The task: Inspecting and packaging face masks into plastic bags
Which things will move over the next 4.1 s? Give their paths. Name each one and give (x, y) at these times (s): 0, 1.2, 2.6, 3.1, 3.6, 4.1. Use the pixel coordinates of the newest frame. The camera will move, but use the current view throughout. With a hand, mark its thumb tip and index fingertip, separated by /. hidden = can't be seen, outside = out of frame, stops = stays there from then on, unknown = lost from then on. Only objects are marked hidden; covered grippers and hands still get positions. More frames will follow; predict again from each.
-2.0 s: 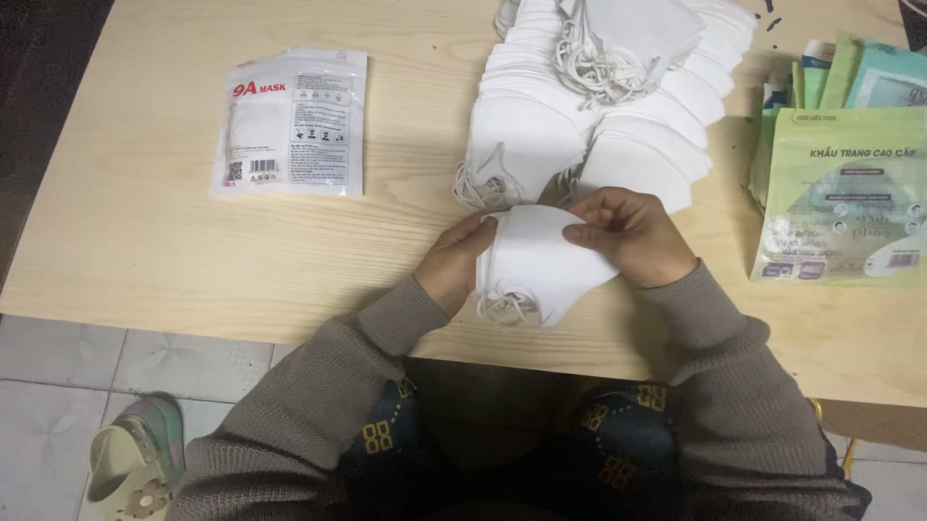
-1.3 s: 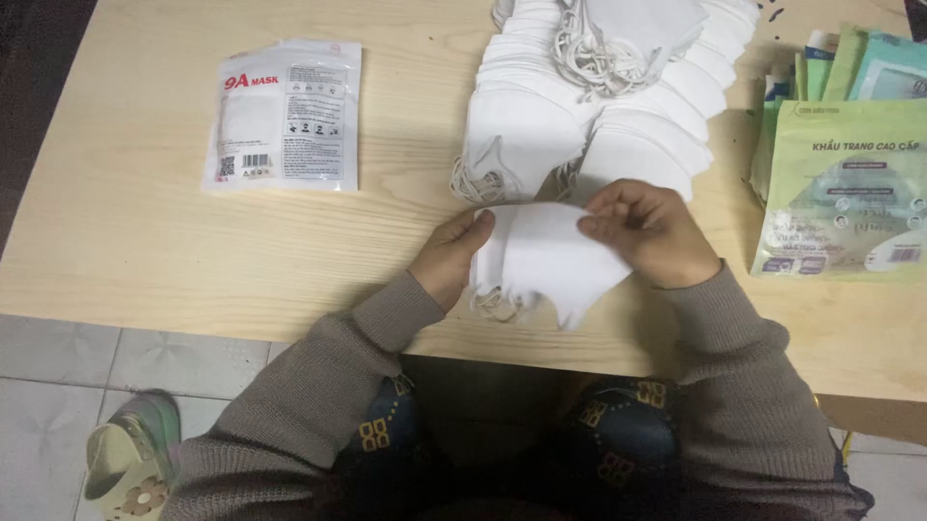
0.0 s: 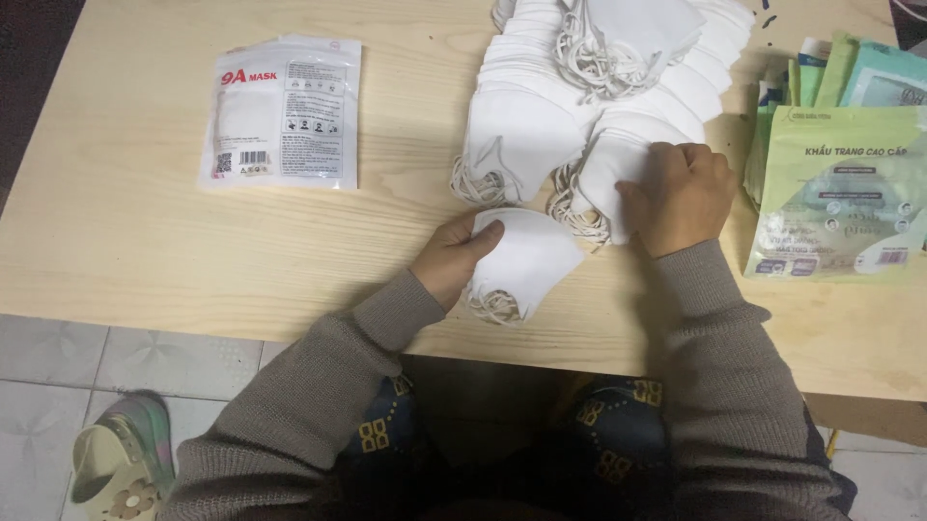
white folded face mask: (616, 182) (550, 269) hidden hidden hidden hidden
white folded face mask: hidden (633, 171) (618, 187) (611, 241) (541, 253) (554, 233)
left hand: (504, 216)/(516, 215) (508, 224)/(524, 220) (503, 219)/(513, 202) (495, 218)/(508, 201) stops
right hand: (629, 188)/(656, 151) (544, 242)/(551, 228) (649, 184)/(660, 169) (649, 211)/(657, 186) (558, 230)/(562, 211) (588, 206)/(593, 195)

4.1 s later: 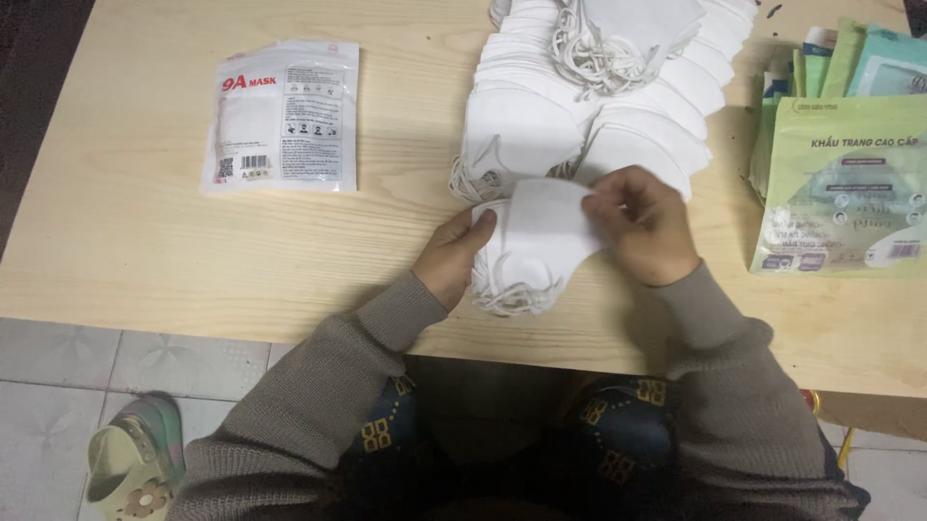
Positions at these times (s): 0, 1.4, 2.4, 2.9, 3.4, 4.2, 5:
stack of white face masks: (507, 258) (530, 262) (513, 264) (508, 263) (530, 263) stops
white folded face mask: (632, 153) (616, 173) (547, 258) (572, 224) (543, 261) hidden hidden
white folded face mask: hidden hidden (636, 158) (636, 158) (636, 158) (623, 181) (543, 255)
left hand: (496, 203)/(504, 195) (500, 234)/(520, 233) (495, 193)/(519, 206) (493, 202)/(507, 208) (499, 209)/(511, 215) (505, 215)/(516, 217) (508, 215)/(518, 219)
right hand: (586, 203)/(591, 193) (636, 190)/(667, 140) (567, 227)/(571, 210) (609, 197)/(611, 187) (559, 226)/(565, 222) (644, 181)/(667, 170) (554, 247)/(561, 239)

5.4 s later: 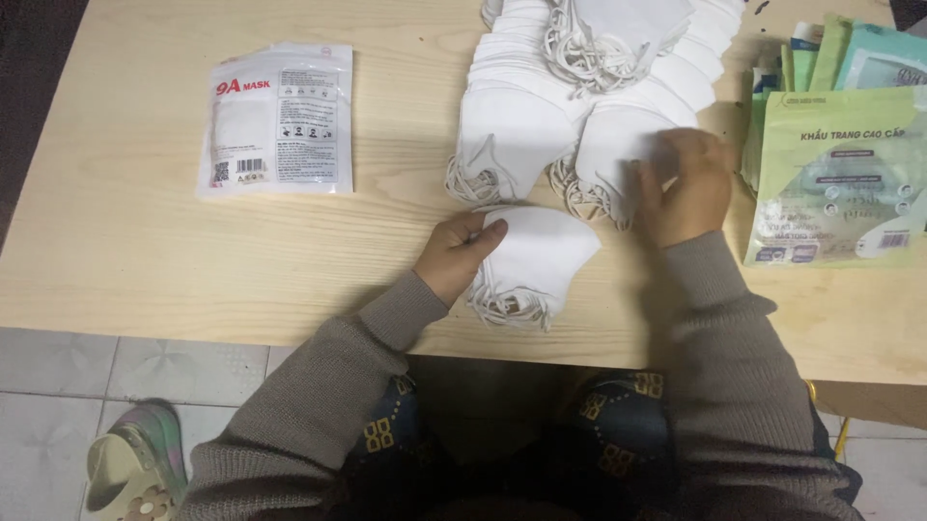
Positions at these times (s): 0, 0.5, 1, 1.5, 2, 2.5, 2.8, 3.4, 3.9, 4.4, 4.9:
stack of white face masks: (530, 260) (530, 261) (513, 260) (517, 260) (510, 258) (527, 257) (532, 255) (529, 250) (521, 248) stops
white folded face mask: (620, 153) (619, 160) (613, 217) (546, 250) (571, 229) (542, 250) hidden hidden hidden hidden hidden
white folded face mask: hidden hidden hidden (641, 145) (641, 145) (641, 145) (641, 145) (629, 155) (654, 163) (541, 237) (538, 241)
left hand: (505, 217)/(511, 217) (503, 216)/(510, 213) (497, 219)/(504, 224) (491, 198)/(503, 204) (496, 203)/(505, 203) (488, 197)/(503, 205) (508, 218)/(508, 211) (498, 211)/(505, 196) (489, 212)/(498, 192) (484, 199)/(498, 195) (490, 201)/(500, 197)
right hand: (639, 165)/(658, 136) (664, 161)/(673, 146) (655, 189)/(664, 171) (572, 221)/(573, 207) (606, 196)/(604, 186) (569, 215)/(571, 214) (576, 208)/(574, 203) (657, 164)/(685, 132) (704, 155)/(723, 140) (580, 210)/(586, 193) (572, 213)/(576, 201)

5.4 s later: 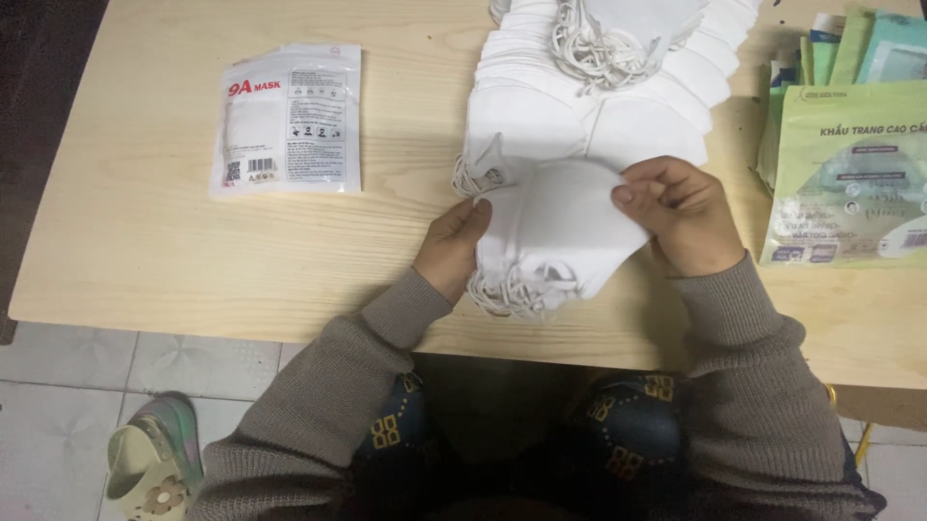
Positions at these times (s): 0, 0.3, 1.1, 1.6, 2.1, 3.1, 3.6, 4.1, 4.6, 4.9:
stack of white face masks: (507, 249) (520, 248) (506, 246) (532, 247) (450, 180) (532, 242) (527, 243) (526, 248) (537, 245) (532, 239)
white folded face mask: (579, 224) (552, 238) (585, 208) (540, 242) hidden hidden hidden hidden hidden hidden
small pile of white face masks: hidden hidden hidden hidden (519, 257) (618, 181) (628, 171) stops
white folded face mask: hidden hidden hidden hidden hidden (622, 173) (652, 160) (550, 244) hidden hidden
left hand: (480, 193)/(492, 190) (483, 193)/(496, 190) (490, 195)/(502, 192) (508, 206)/(515, 198) (405, 159)/(415, 140) (495, 210)/(496, 188) (498, 216)/(503, 197) (505, 209)/(510, 198) stops
right hand: (620, 192)/(627, 177) (592, 205)/(595, 193) (624, 181)/(632, 169) (570, 210)/(574, 202) (529, 224)/(552, 193) (646, 176)/(666, 144) (701, 159)/(702, 155) (573, 217)/(577, 217) (632, 177)/(657, 141) (635, 179)/(670, 143)

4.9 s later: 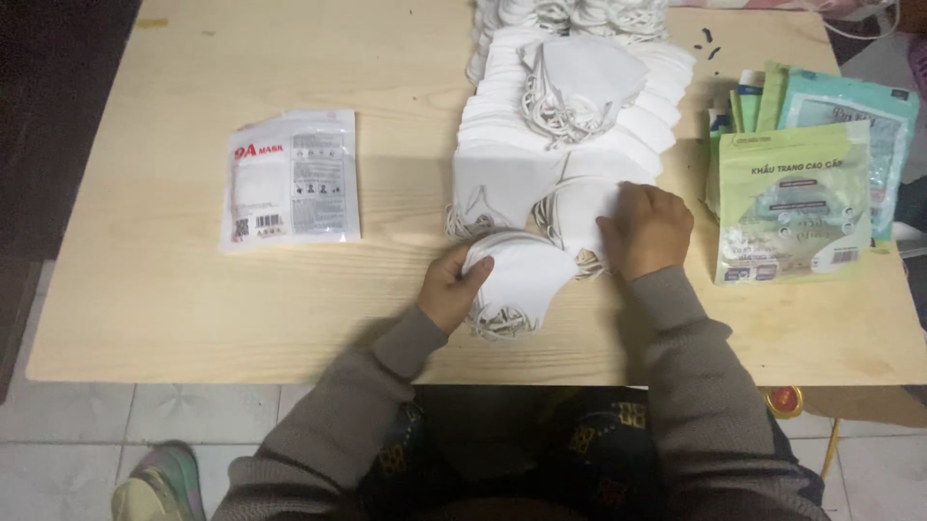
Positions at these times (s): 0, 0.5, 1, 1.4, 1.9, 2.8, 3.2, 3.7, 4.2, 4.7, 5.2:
stack of white face masks: (519, 279) (524, 275) (560, 257) (587, 251) (587, 255) (537, 240) (541, 251) (544, 255) (532, 246) (520, 244) (539, 258)
white folded face mask: (594, 211) (635, 205) (582, 257) hidden hidden hidden hidden hidden hidden hidden hidden
small bunch of white face masks: hidden hidden (641, 192) (641, 192) (635, 197) (592, 240) (566, 244) (557, 250) (561, 239) (600, 244) (556, 255)
left hand: (489, 254)/(494, 244) (491, 260)/(509, 257) (533, 231)/(537, 224) (549, 227)/(553, 223) (558, 224)/(558, 225) (494, 212)/(506, 207) (496, 221)/(511, 218) (495, 227)/(509, 228) (478, 219)/(495, 223) (478, 224)/(497, 220) (495, 222)/(513, 222)
right hand: (601, 219)/(626, 189) (664, 199)/(678, 193) (595, 231)/(603, 221) (643, 215)/(667, 185) (660, 199)/(673, 194) (625, 228)/(626, 211) (594, 235)/(595, 220) (571, 238)/(577, 216) (592, 227)/(599, 215) (630, 223)/(635, 215) (586, 236)/(592, 226)

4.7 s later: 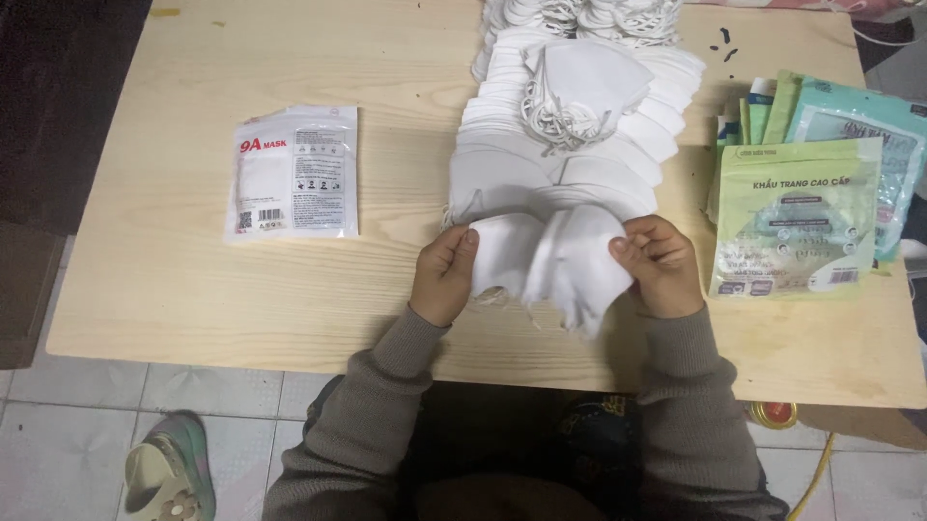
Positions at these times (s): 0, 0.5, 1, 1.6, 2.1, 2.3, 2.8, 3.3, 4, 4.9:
stack of white face masks: (504, 256) (521, 272) (505, 262) (528, 271) (453, 219) (437, 214) (456, 223) (520, 266) (525, 281) (531, 277)
small bunch of white face masks: (582, 263) (538, 271) (565, 242) (567, 239) (568, 237) (567, 235) (595, 213) (597, 207) (603, 202) (603, 202)
white folded face mask: hidden hidden hidden hidden hidden hidden hidden (605, 210) (547, 284) hidden
left hand: (464, 234)/(484, 230) (479, 234)/(498, 234) (474, 240)/(485, 233) (493, 240)/(507, 234) (411, 205)/(412, 185) (395, 201)/(396, 184) (413, 205)/(415, 188) (487, 243)/(493, 231) (498, 243)/(512, 235) (500, 248)/(510, 237)
right hand: (616, 242)/(622, 235) (571, 252)/(578, 242) (600, 232)/(606, 224) (562, 254)/(568, 246) (576, 246)/(609, 198) (575, 247)/(606, 198) (610, 220)/(642, 189) (608, 212)/(622, 191) (554, 260)/(562, 248) (605, 227)/(632, 194)

